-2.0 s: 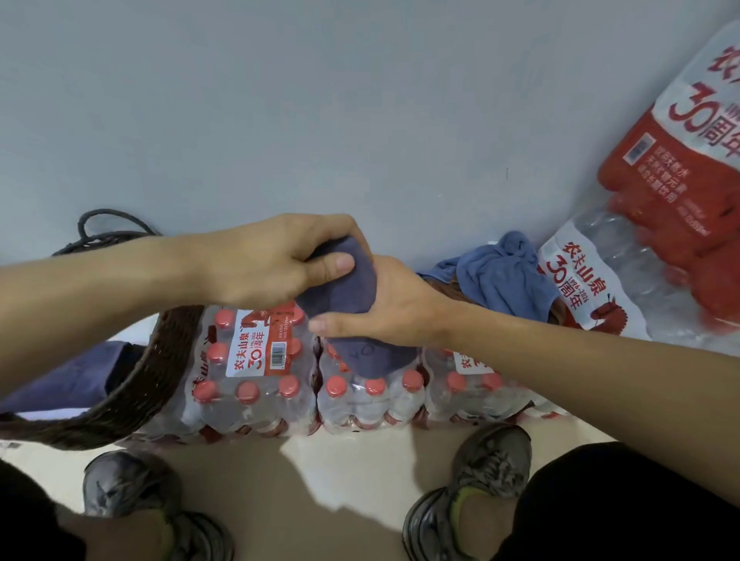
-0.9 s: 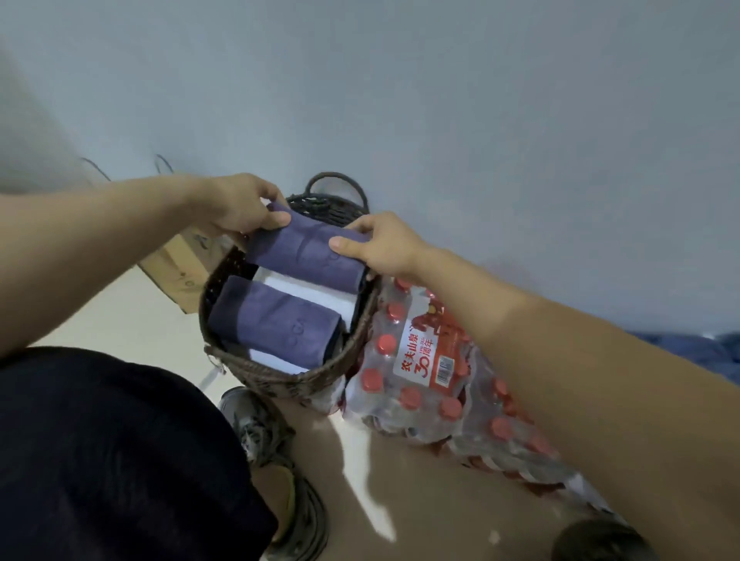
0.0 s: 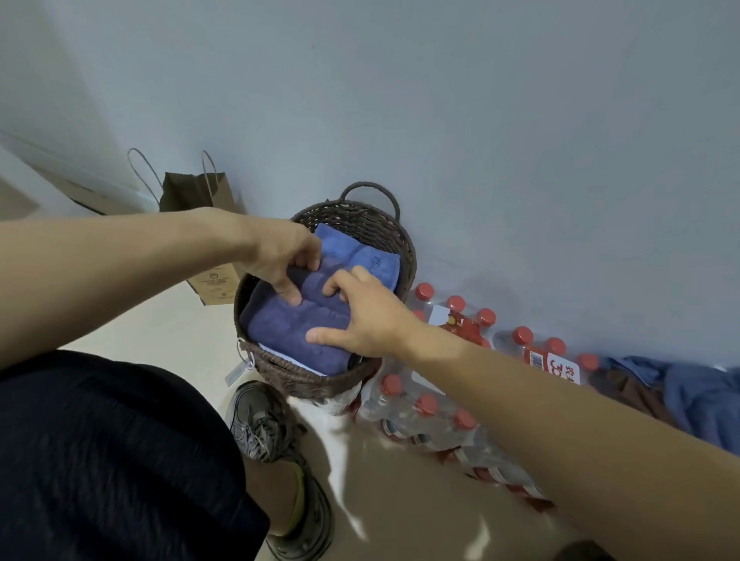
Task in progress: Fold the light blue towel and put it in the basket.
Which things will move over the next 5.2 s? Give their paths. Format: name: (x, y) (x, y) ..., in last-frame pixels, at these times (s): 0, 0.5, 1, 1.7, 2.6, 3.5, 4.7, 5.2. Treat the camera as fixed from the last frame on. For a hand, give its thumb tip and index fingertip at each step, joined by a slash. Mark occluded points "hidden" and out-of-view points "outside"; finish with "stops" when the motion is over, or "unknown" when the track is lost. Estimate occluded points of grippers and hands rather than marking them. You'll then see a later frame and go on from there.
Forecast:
folded dark blue towel: (317, 290) (333, 290) hidden hidden hidden hidden hidden (369, 296)
light blue towel: (700, 397) (700, 397) (700, 397) (700, 403) (680, 328) (578, 308) (559, 345) (572, 350)
brown towel: (636, 393) (636, 393) (636, 393) (636, 393) (692, 414) (603, 389) outside (738, 461)
left hand: (299, 304)/(312, 270) (282, 314)/(311, 268) (586, 354)/(566, 342) (712, 450)/(710, 414) outside (602, 290)/(582, 272) (584, 313)/(570, 315) (613, 323)/(600, 329)
right hand: (308, 338)/(326, 294) (333, 359)/(346, 296) (675, 433)/(686, 405) (704, 456)/(739, 447) outside (633, 356)/(620, 348) outside (657, 380)/(652, 335)

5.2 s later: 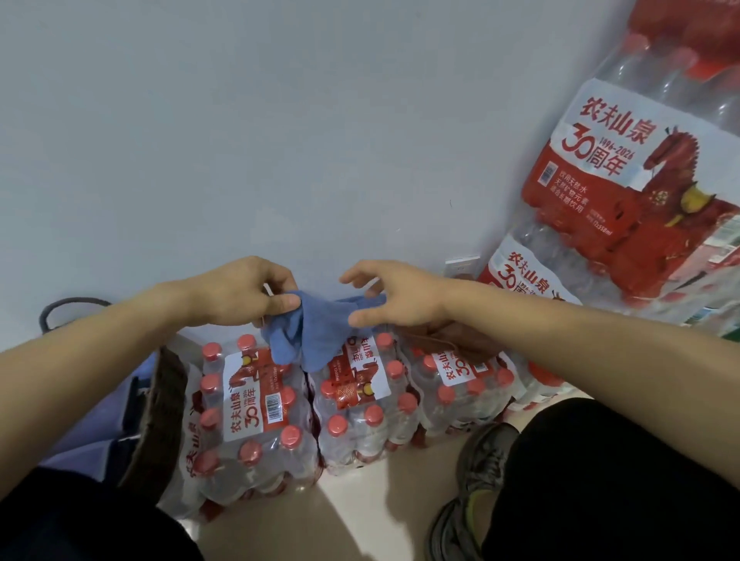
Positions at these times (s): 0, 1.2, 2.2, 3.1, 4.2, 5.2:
light blue towel: (319, 326) (285, 308) (255, 298) (252, 346) (272, 329) (341, 371)
left hand: (299, 299)/(292, 309) (249, 255)/(256, 244) (160, 185)/(168, 223) (243, 266)/(244, 276) (250, 274)/(247, 301) (326, 328)/(324, 335)
right hand: (351, 319)/(344, 285) (259, 231)/(275, 261) (347, 286)/(343, 284) (304, 300)/(297, 286) (373, 261)/(375, 267) (305, 276)/(304, 270)

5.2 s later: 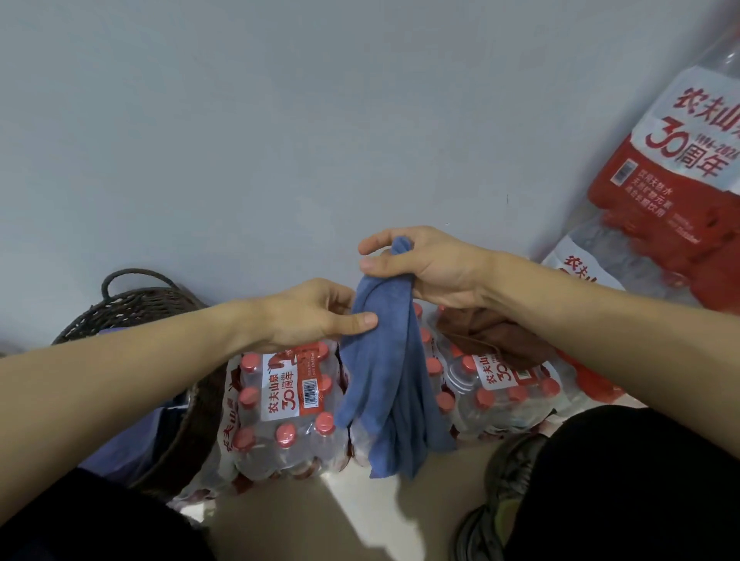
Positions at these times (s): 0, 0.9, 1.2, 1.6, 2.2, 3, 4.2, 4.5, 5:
light blue towel: (390, 364) (359, 389) (348, 385) (344, 385) (347, 394) (350, 393) (348, 400) stops
left hand: (377, 318)/(372, 326) (366, 329)/(349, 335) (336, 325)/(342, 347) (321, 281)/(321, 307) (296, 369)/(283, 374) (276, 328)/(262, 328) (287, 475)/(266, 493) (295, 450)/(273, 473) (270, 432)/(257, 445)
right hand: (361, 264)/(359, 258) (347, 326)/(353, 320) (355, 310)/(349, 313) (367, 302)/(368, 287) (427, 340)/(419, 333) (411, 311)/(410, 300) (406, 438)/(425, 436) (392, 437)/(416, 435) (424, 429)/(432, 432)

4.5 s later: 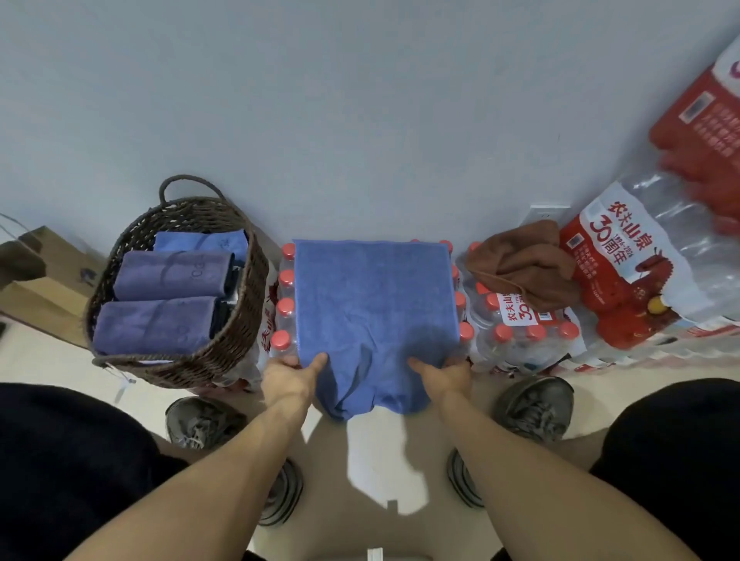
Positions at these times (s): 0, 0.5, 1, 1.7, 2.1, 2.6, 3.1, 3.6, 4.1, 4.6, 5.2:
light blue towel: (375, 324) (377, 323) (373, 322) (378, 310) (376, 311) (375, 307) (374, 309) (372, 303) (375, 296) (381, 285) (369, 285)
left hand: (324, 354)/(305, 370) (304, 337)/(291, 348) (315, 279)/(305, 293) (329, 292)/(307, 265) (309, 314)/(295, 323) (312, 262)/(302, 258) (308, 321)/(293, 324) (308, 275)/(300, 291) (320, 339)/(298, 334) (323, 275)/(310, 279) (327, 257)/(328, 265)
right hand: (411, 357)/(433, 360) (442, 354)/(449, 356) (451, 296)/(462, 313) (443, 294)/(448, 287) (440, 288)/(449, 293) (435, 253)/(453, 243) (441, 301)/(450, 301) (455, 264)/(460, 266) (353, 340)/(351, 320) (312, 328)/(332, 291) (368, 257)/(378, 281)

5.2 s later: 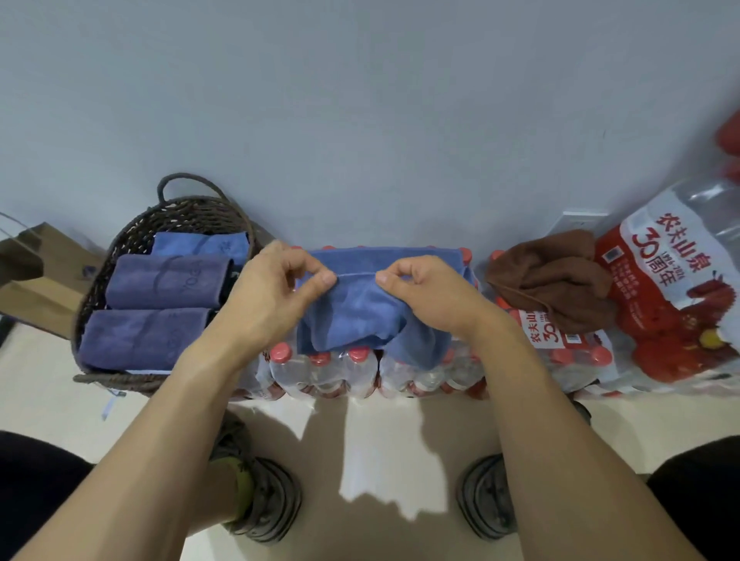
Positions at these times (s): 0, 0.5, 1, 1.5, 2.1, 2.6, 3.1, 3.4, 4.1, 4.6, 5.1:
light blue towel: (376, 303) (381, 312) (386, 325) (386, 316) (383, 318) (382, 319) (380, 315) (381, 317) (394, 305) (388, 308) (390, 309)
left hand: (329, 272)/(329, 282) (301, 246)/(307, 271) (294, 309)/(309, 313) (292, 252)/(291, 259) (311, 314)/(297, 324) (322, 270)/(309, 278) (302, 252)/(291, 256) (308, 252)/(291, 259) (321, 324)/(303, 321) (315, 362)/(296, 344) (308, 346)/(303, 347)
right hand: (375, 272)/(386, 300) (455, 346)/(451, 342) (493, 278)/(475, 288) (476, 247)/(469, 250) (453, 309)/(461, 325) (453, 279)/(473, 275) (450, 250)/(460, 260) (454, 248)/(464, 258) (309, 261)/(313, 244) (314, 258)/(315, 253) (305, 255)/(316, 256)

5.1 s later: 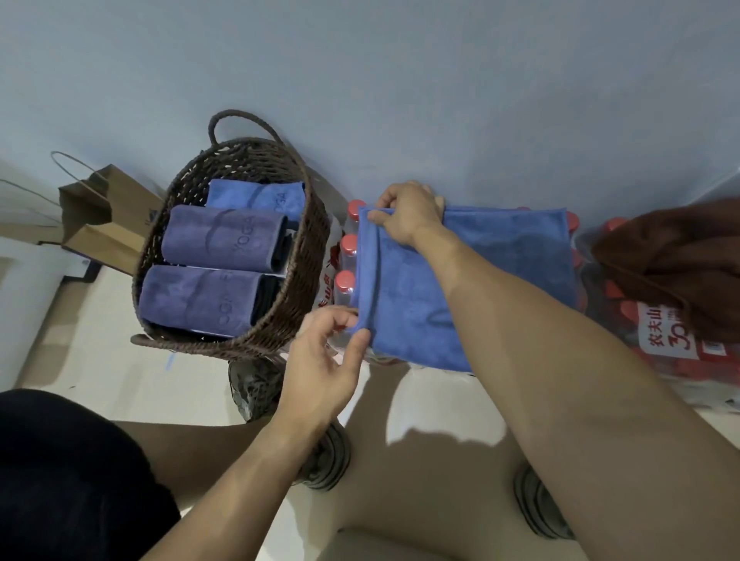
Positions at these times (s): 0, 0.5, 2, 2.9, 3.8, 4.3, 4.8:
light blue towel: (465, 287) (457, 287) (445, 293) (433, 282) (434, 291) (436, 300) (440, 296)
left hand: (367, 327)/(360, 327) (380, 367)/(374, 374) (444, 248)/(446, 230) (517, 266)/(532, 232) (517, 268)/(533, 235) (519, 273)/(533, 236) (390, 221)/(392, 196)
right hand: (368, 211)/(380, 213) (372, 202)/(382, 204) (528, 231)/(547, 235) (516, 344)/(525, 346) (519, 384)/(525, 392) (525, 408)/(539, 421) (546, 232)/(535, 213)

